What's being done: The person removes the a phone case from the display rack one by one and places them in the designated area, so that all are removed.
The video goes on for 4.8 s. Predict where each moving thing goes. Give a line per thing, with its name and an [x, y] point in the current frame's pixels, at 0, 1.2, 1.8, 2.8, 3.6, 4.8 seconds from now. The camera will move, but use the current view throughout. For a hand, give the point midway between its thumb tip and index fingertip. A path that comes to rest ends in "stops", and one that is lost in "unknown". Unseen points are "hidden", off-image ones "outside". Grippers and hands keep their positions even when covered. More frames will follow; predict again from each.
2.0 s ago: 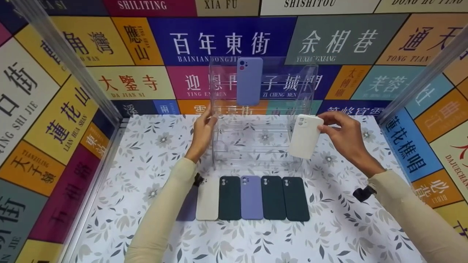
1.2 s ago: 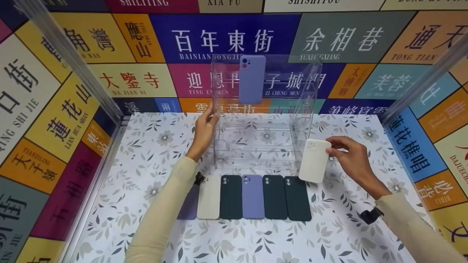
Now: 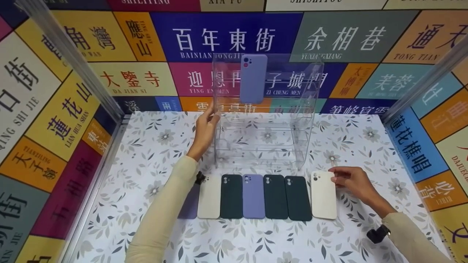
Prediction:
right hand: [335, 171] [325, 176] [327, 168] [344, 116] [327, 95] [294, 81]

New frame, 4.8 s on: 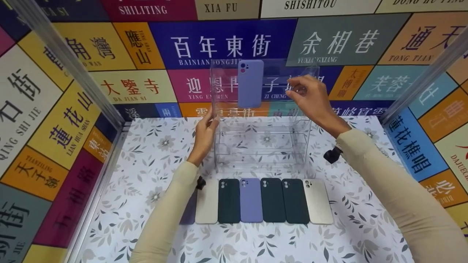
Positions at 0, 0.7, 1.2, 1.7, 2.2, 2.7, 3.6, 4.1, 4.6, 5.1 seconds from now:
lavender phone case: [250, 83] [250, 83] [250, 83] [251, 83] [252, 84] [263, 78] [283, 106] [287, 120] [291, 136] [297, 148]
right hand: [291, 84] [278, 74] [271, 70] [265, 65] [266, 68] [279, 62] [299, 90] [302, 104] [305, 118] [312, 131]

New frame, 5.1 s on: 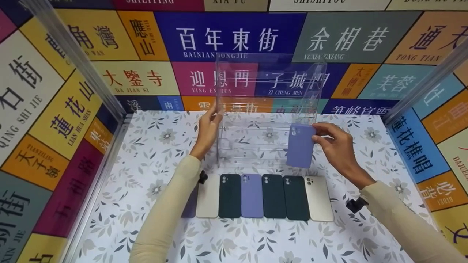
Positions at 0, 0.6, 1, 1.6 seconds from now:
lavender phone case: [301, 145] [311, 161] [316, 172] [330, 187]
right hand: [316, 128] [326, 142] [330, 152] [343, 164]

